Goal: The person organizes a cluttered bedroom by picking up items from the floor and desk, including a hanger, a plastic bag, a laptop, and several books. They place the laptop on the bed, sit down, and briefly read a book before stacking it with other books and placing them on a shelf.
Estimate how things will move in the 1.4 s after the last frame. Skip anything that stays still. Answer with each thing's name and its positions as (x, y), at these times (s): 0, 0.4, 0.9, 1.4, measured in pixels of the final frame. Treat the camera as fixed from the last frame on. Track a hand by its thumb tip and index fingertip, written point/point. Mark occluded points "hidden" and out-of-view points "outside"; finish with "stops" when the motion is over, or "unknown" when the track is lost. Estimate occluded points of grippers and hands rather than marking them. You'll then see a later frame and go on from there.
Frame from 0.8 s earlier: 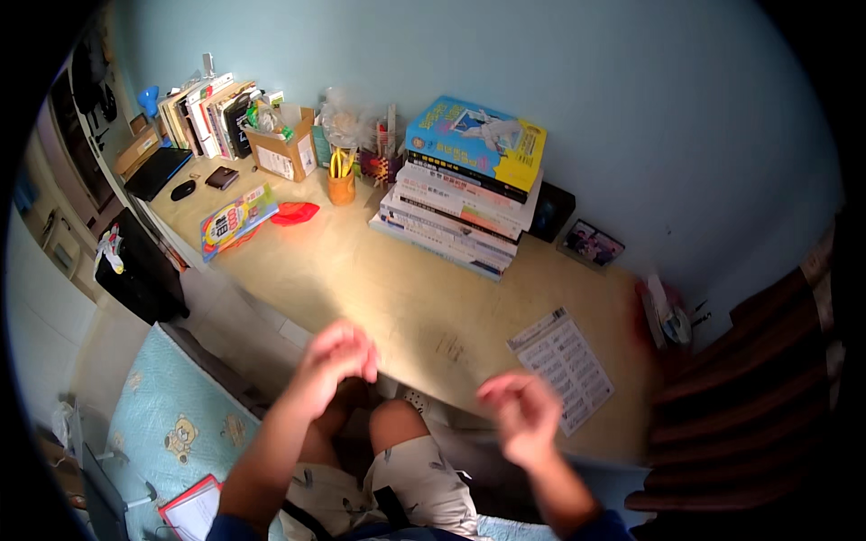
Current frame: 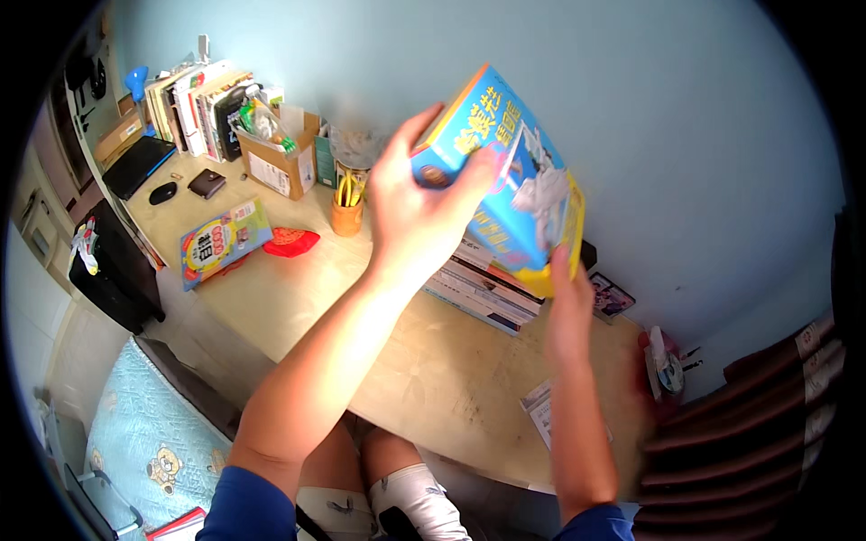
thick blue and yellow book: (503, 183) (405, 450) (295, 478) (280, 377)
left hand: (498, 153)/(451, 111) outside/(271, 514) outside/(246, 540) (259, 409)/(240, 396)
right hand: (563, 246)/(547, 237) (491, 437)/(417, 380) (346, 461)/(306, 442) (301, 379)/(323, 378)

